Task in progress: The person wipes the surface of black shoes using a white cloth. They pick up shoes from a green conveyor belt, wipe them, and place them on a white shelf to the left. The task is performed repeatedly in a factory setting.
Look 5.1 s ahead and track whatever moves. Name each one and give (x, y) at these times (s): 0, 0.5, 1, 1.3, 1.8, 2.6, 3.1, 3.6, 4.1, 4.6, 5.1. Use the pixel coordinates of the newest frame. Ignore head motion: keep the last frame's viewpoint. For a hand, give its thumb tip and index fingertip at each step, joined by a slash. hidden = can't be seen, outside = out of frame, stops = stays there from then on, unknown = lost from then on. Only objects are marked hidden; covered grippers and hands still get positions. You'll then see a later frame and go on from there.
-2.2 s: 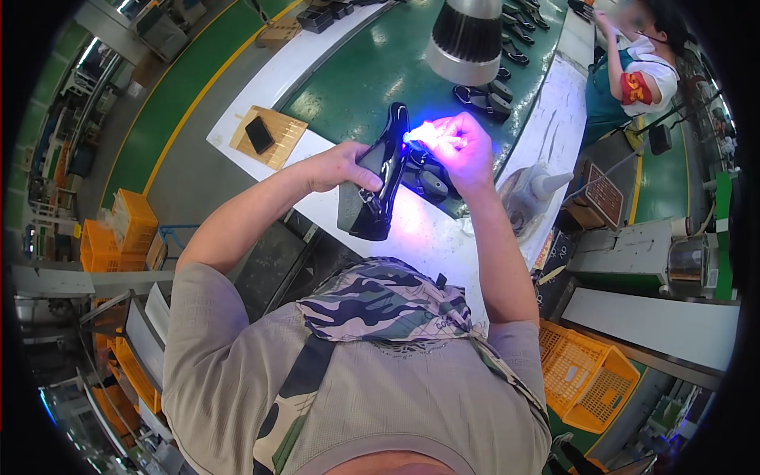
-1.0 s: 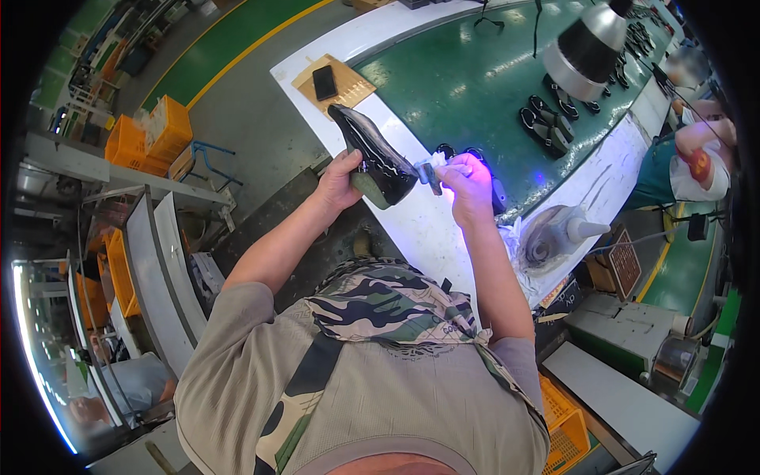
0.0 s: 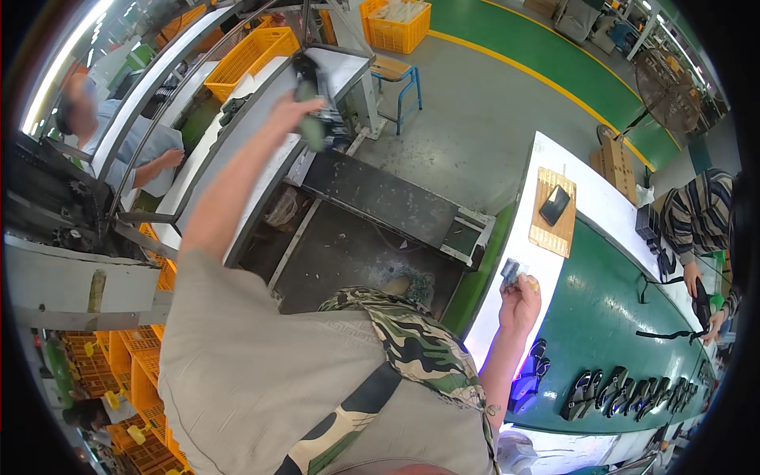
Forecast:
white cloth on a small hand tool: (512, 273) (519, 335) (478, 454) (480, 459) (493, 448) (500, 445) (489, 454) (556, 444) (568, 416) (585, 418) (592, 416)
glossy black shoe: (521, 389) (521, 389) (530, 374) (538, 377) (543, 379) (542, 384) (563, 423) (546, 439) (557, 415) (569, 395) (560, 394)
left hand: (324, 103)/(312, 97) (349, 133)/(347, 124) (531, 372)/(515, 364) (537, 370)/(527, 370) (535, 373)/(525, 372) (543, 366)/(540, 368) (539, 420)/(560, 416) (546, 423)/(561, 436) (556, 399)/(577, 408) (556, 385)/(577, 386) (540, 392)/(558, 389)
right hand: (524, 277)/(526, 278) (526, 337)/(524, 341) (480, 456)/(481, 458) (477, 462)/(477, 464) (487, 449)/(489, 450) (489, 446)/(491, 445) (487, 456)/(487, 458) (554, 448)/(555, 452) (565, 424)/(570, 424) (582, 424)/(585, 427) (588, 419)/(588, 426)

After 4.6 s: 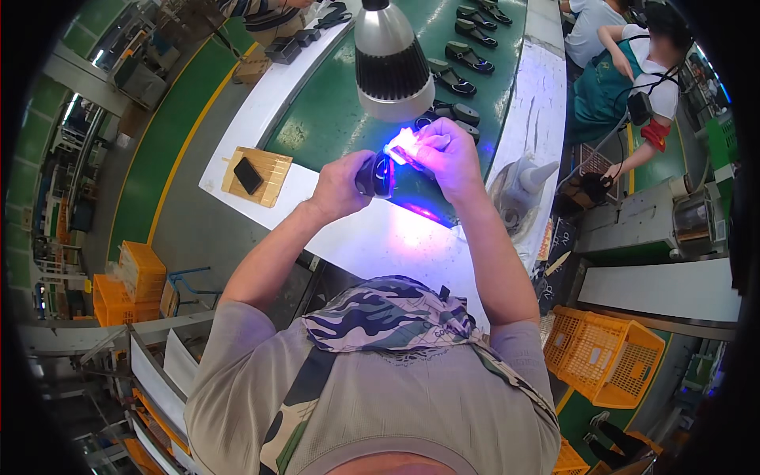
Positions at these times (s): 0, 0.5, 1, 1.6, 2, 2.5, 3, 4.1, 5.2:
white cloth on a small hand tool: (403, 146) (411, 128) (386, 155) (371, 188) (375, 213) (360, 225) (334, 193) (412, 227) (507, 217)
glossy black shoe: (376, 176) (374, 191) (360, 188) (348, 198) (352, 223) (337, 235) (244, 251) (173, 438) hidden
glossy black shoe: (439, 173) (439, 173) (439, 173) (439, 173) (439, 173) (439, 173) (439, 173) (439, 173) (418, 158)
left hand: (376, 188)/(375, 159) (370, 220)/(382, 184) (359, 190)/(374, 178) (344, 174)/(363, 183) (341, 198)/(366, 203) (321, 219)/(346, 216) (226, 249)/(243, 231) (262, 247)/(266, 251) (401, 144)/(415, 140)
right hand: (412, 148)/(420, 140) (417, 133)/(429, 128) (393, 158)/(405, 152) (380, 188)/(388, 178) (385, 213)/(395, 200) (372, 222)/(380, 210) (340, 195)/(347, 184) (420, 222)/(425, 218) (513, 217)/(518, 220)

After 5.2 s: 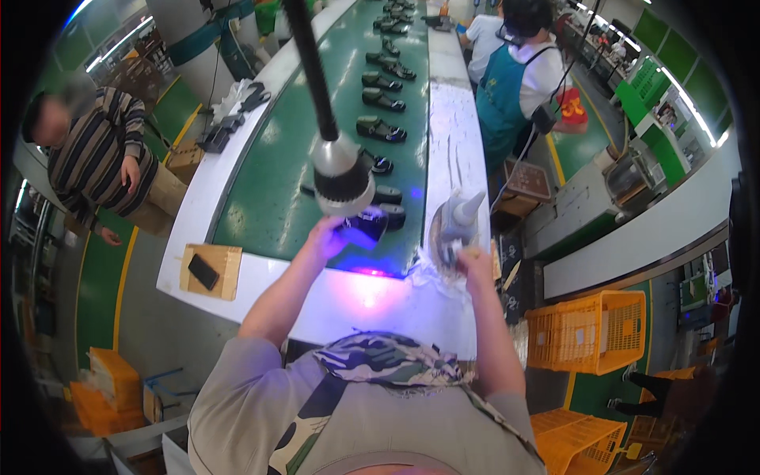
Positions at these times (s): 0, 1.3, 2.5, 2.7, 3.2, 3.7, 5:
white cloth on a small hand tool: (452, 253) (371, 199) (363, 210) (361, 212) (357, 246) (367, 270) (277, 293)
glossy black shoe: (360, 224) (343, 243) (337, 260) (336, 261) (331, 257) (336, 274) (154, 381)
left hand: (342, 216)/(353, 208) (336, 227)/(335, 205) (338, 259)/(347, 241) (336, 252)/(346, 243) (325, 242)/(338, 244) (321, 257)/(340, 256) (168, 378)/(136, 366)
right hand: (458, 251)/(463, 252) (366, 201)/(374, 194) (368, 194)/(376, 188) (365, 209)/(374, 203) (365, 248)/(370, 238) (376, 269)/(384, 259) (280, 285)/(282, 282)

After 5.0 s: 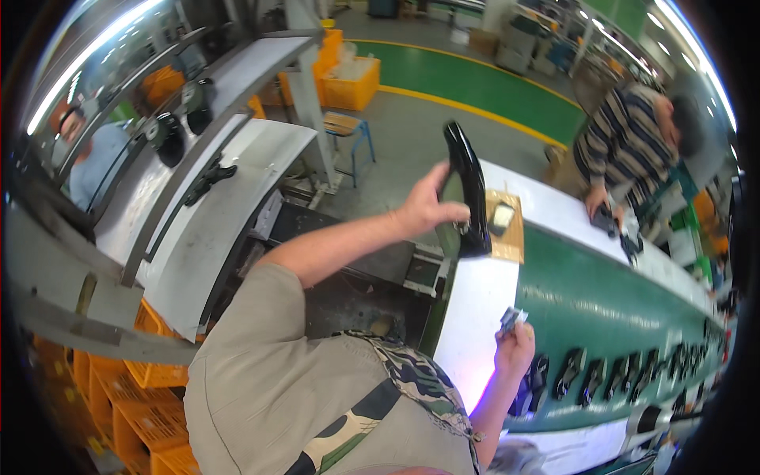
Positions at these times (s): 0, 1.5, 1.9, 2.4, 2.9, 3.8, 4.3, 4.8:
white cloth on a small hand tool: (512, 321) outside (495, 464) (495, 458) (490, 468) (559, 383) (571, 394) (578, 401)
glossy black shoe: (522, 392) (518, 391) (540, 374) (541, 384) (569, 408) (548, 391) (559, 389) (545, 393)
left hand: (466, 213)/(464, 165) (528, 386)/(515, 388) (534, 374)/(526, 372) (524, 371)/(525, 377) (534, 403)/(553, 399) (534, 368)/(558, 368) (535, 375)/(560, 370) (514, 378)/(530, 380)
right hand: (519, 325)/(521, 326) outside (489, 467)/(490, 468) (490, 462)/(491, 461) (491, 470)/(487, 473) (558, 391)/(563, 392) (570, 403)/(575, 404) (573, 408)/(578, 412)

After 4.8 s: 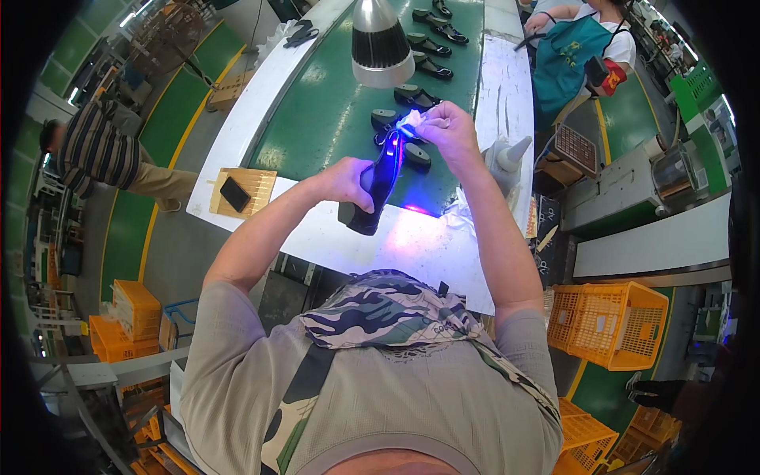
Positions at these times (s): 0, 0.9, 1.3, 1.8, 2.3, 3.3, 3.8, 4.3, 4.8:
white cloth on a small hand tool: (411, 122) (385, 170) (389, 190) (391, 215) (343, 232) (252, 300) (273, 277) (386, 225) (493, 240)
glossy black shoe: (375, 183) (363, 185) (364, 200) (363, 230) (330, 250) (207, 462) hidden hidden hidden
glossy black shoe: (411, 153) (411, 153) (411, 153) (411, 153) (411, 153) (411, 153) (411, 153) (411, 153) (408, 186)
left hand: (368, 209)/(379, 183) (360, 177)/(373, 173) (359, 178)/(375, 184) (349, 209)/(372, 210) (311, 242)/(331, 235) (199, 466)/(202, 463) outside (262, 259)/(271, 261) (406, 160)/(408, 169)
right hand: (419, 129)/(426, 121) (390, 168)/(403, 165) (398, 192)/(408, 184) (402, 213)/(413, 204) (357, 229)/(364, 217) (253, 294)/(249, 285) (277, 276)/(275, 265) (386, 221)/(393, 214) (493, 234)/(501, 235)

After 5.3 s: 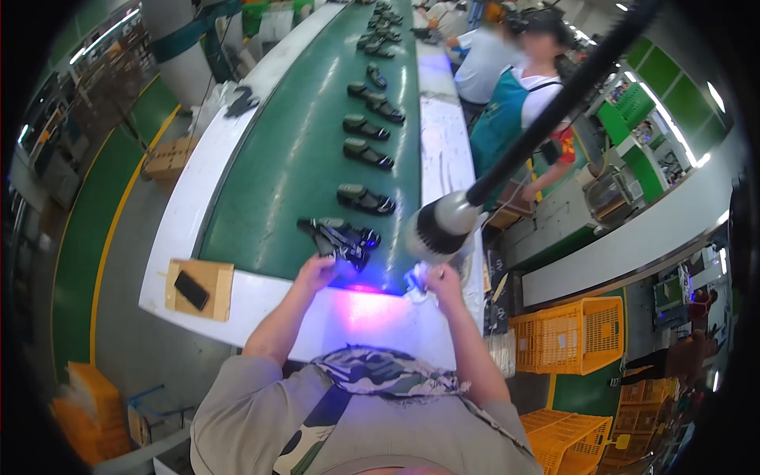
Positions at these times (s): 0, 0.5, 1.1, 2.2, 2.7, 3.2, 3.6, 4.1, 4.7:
white cloth on a small hand tool: (417, 279) (328, 231) (338, 244) (360, 243) (360, 288) (360, 322) (334, 336) (276, 369) (244, 392)
glossy black shoe: (336, 247) (291, 281) (318, 281) (345, 293) (346, 309) (335, 338) (307, 361) (257, 402) outside
left hand: (328, 261)/(338, 251) (296, 272)/(292, 250) (316, 266)/(317, 246) (340, 298)/(343, 280) (334, 296)/(338, 287) (311, 322)/(322, 315) (276, 352)/(287, 335) (235, 397)/(241, 377) outside
right hand: (420, 275)/(428, 276) (336, 229)/(346, 223) (347, 245)/(353, 241) (369, 247)/(377, 240) (368, 288)/(374, 279) (371, 320)/(374, 309) (343, 334)/(348, 322) (276, 364)/(277, 354) (241, 385)/(241, 379)

